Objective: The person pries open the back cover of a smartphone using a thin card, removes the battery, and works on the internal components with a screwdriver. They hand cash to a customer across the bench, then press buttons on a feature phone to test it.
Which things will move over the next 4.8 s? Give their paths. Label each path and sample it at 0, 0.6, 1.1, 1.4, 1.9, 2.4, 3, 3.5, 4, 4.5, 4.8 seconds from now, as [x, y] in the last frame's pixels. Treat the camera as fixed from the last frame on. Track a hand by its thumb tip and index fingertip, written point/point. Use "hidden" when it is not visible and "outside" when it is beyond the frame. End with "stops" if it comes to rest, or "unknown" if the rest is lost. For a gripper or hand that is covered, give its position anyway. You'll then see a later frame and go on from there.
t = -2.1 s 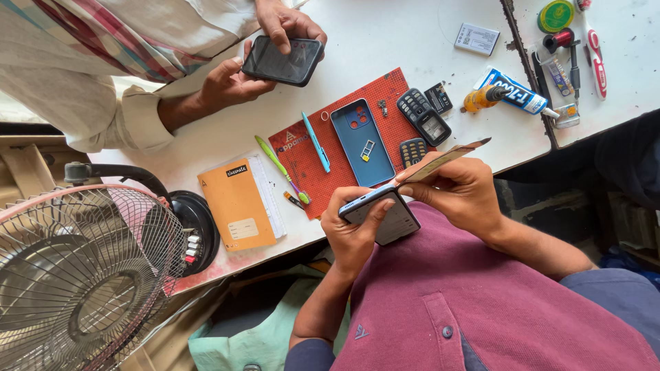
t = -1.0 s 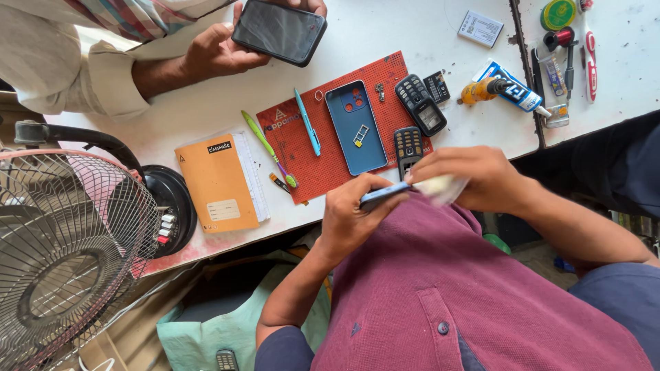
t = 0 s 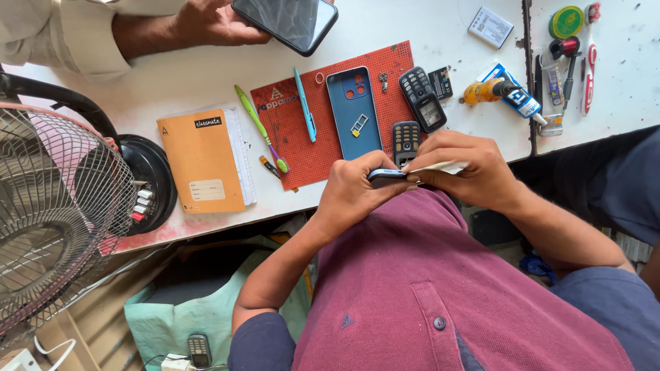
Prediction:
smartphone: [387, 177] [397, 176] [396, 184] [395, 199] [403, 208] [396, 213] [373, 207] [374, 210] [380, 210] [383, 214] [387, 213]
thin white prying card: [438, 168] [438, 155] [433, 173] [444, 198] [439, 213] [449, 190] [459, 197] [440, 208] [432, 215] [426, 256] [455, 197]
left hand: [412, 185]/[395, 172] [420, 187]/[410, 168] [408, 192]/[410, 175] [410, 203]/[409, 194] [412, 213]/[410, 202] [406, 223]/[409, 210] [378, 215]/[387, 193] [383, 217]/[391, 198] [391, 215]/[395, 198] [396, 220]/[401, 205] [398, 219]/[404, 208]
right hand: [418, 179]/[410, 166] [419, 176]/[412, 164] [411, 179]/[406, 164] [421, 197]/[413, 182] [430, 204]/[415, 195] [429, 210]/[418, 202] [413, 211]/[408, 197] [409, 213]/[406, 195] [406, 211]/[402, 195] [420, 220]/[408, 208] [417, 208]/[413, 198]

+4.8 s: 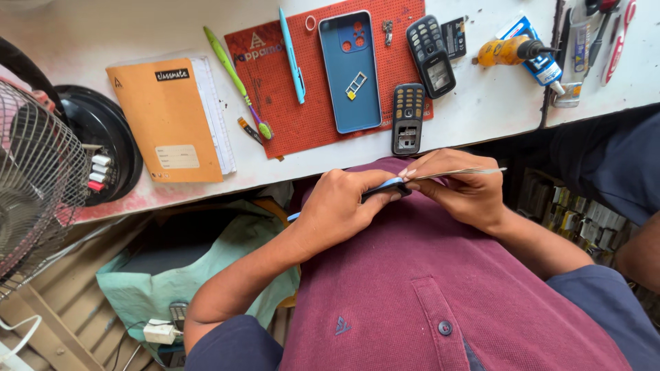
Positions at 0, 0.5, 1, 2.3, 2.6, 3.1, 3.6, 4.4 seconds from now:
smartphone: [382, 189] [387, 189] [402, 191] [407, 194] [374, 197] [348, 183] stops
thin white prying card: [457, 173] [455, 188] [437, 214] [441, 241] [445, 197] [431, 183] [413, 188] [414, 169]
left hand: [394, 196]/[400, 183] [398, 195]/[400, 187] [405, 195]/[399, 192] [403, 205]/[396, 198] [355, 222]/[360, 192] [327, 181]/[323, 172] [340, 180]/[336, 172] [357, 184]/[355, 171]
right hand: [414, 183]/[411, 172] [413, 184]/[412, 170] [432, 186]/[420, 180] [440, 203]/[419, 192] [436, 183]/[420, 178] [406, 183]/[401, 168] [386, 185]/[388, 169] [372, 174]/[373, 161]

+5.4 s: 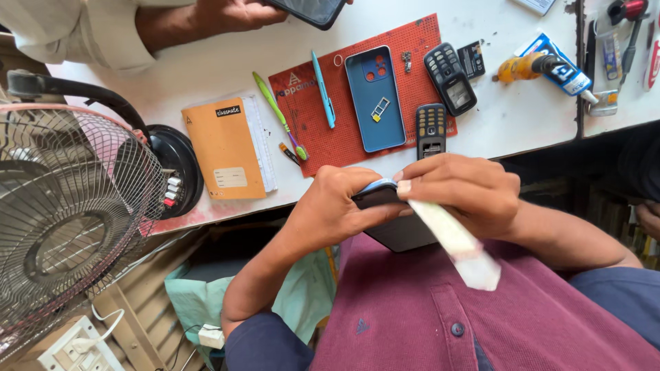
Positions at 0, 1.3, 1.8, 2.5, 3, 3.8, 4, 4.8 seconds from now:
smartphone: [392, 216] [413, 207] [392, 212] [400, 207] [406, 220] [422, 226] [409, 227] [387, 228]
thin white prying card: [454, 241] [487, 151] [466, 213] [464, 220] [468, 199] [474, 270] [476, 228] [447, 203]
left hand: [402, 214]/[392, 194] [432, 199]/[437, 173] [419, 211]/[422, 189] [421, 220]/[420, 206] [415, 232]/[418, 222] [419, 241]/[411, 233] [402, 245]/[415, 216] [364, 242]/[379, 222]
right hand: [408, 203]/[410, 183] [465, 177]/[455, 158] [462, 185]/[435, 182] [433, 207]/[419, 187] [426, 214]/[423, 204] [455, 227]/[436, 217] [447, 214]/[430, 207] [444, 214]/[425, 204]

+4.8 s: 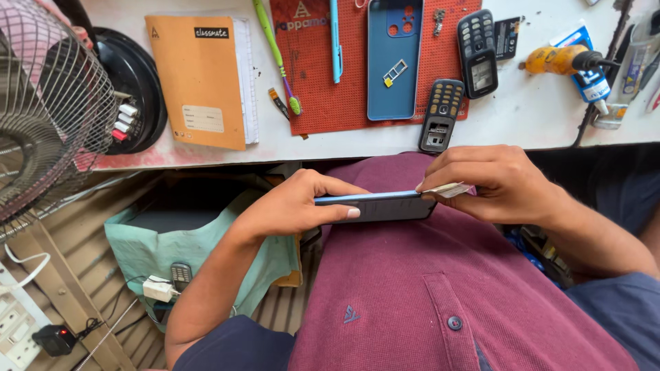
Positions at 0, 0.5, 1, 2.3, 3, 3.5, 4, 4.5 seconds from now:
smartphone: [375, 206] [378, 210] [374, 211] [354, 202] [364, 201] [382, 198] [364, 200] [357, 207]
thin white prying card: [447, 191] [445, 216] [420, 230] [433, 227] [434, 270] [442, 216] [422, 192] [449, 202]
left hand: [349, 216]/[366, 198] [356, 220]/[373, 201] [366, 218]/[382, 200] [361, 203]/[353, 182] [357, 163]/[364, 182] [371, 154]/[358, 176] [335, 159]/[355, 183] [309, 171]/[337, 192]
right hand: [440, 202]/[424, 188] [452, 198]/[424, 195] [428, 203]/[405, 198] [395, 210]/[392, 185] [385, 206]/[387, 193] [404, 196]/[400, 169] [390, 203]/[388, 190] [413, 210]/[414, 197]

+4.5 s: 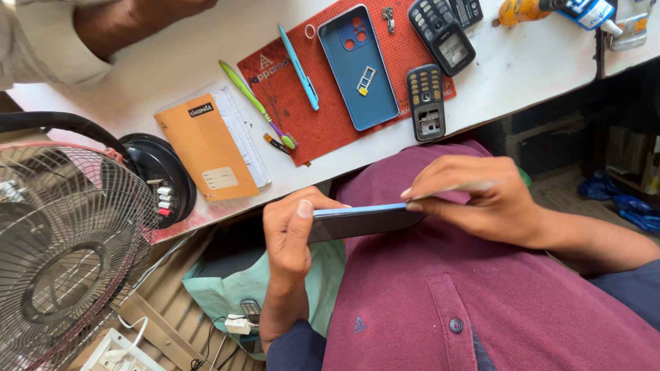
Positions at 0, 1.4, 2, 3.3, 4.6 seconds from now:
smartphone: [361, 222] [361, 224] [359, 224] [357, 191] [373, 100]
thin white prying card: [452, 191] [446, 198] [432, 239] [430, 71] hidden
left hand: [304, 205]/[341, 211] [293, 205]/[332, 213] [304, 203]/[339, 213] [281, 166]/[305, 171] [366, 157]/[348, 111]
right hand: [419, 208]/[414, 196] [427, 212]/[414, 198] [414, 218]/[401, 208] [418, 109]/[419, 83] [375, 98]/[382, 23]

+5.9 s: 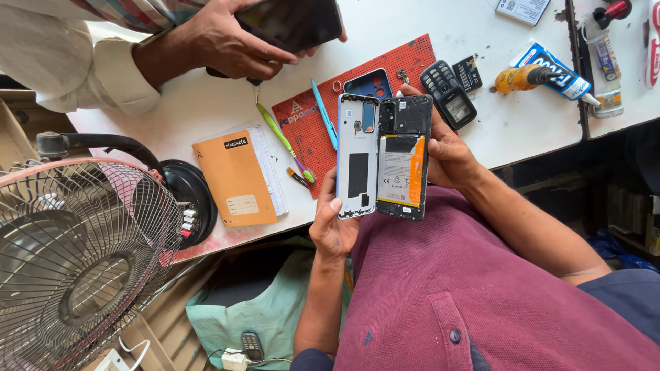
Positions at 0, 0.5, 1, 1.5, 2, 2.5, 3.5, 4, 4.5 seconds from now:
smartphone: [403, 157] [406, 155] [409, 161] [452, 145] [452, 152] [362, 182] [274, 227] [300, 174] [337, 156]
light blue smartphone back cover: [357, 156] [355, 155] [351, 158] [346, 136] [373, 119] stops
left hand: [335, 201]/[346, 163] [330, 197]/[341, 162] [341, 187]/[340, 165] [354, 166]/[339, 149] [368, 155]/[342, 135] [333, 192]/[376, 168] [252, 251]/[273, 206] [271, 190]/[303, 156] [292, 49]/[334, 64]
right hand: [432, 143]/[406, 89] [434, 136]/[407, 89] [435, 144]/[405, 95] [484, 128]/[460, 77] [489, 134]/[456, 81] [386, 168]/[361, 122] [336, 197]/[325, 186] [395, 250]/[377, 237] [605, 119]/[613, 107]

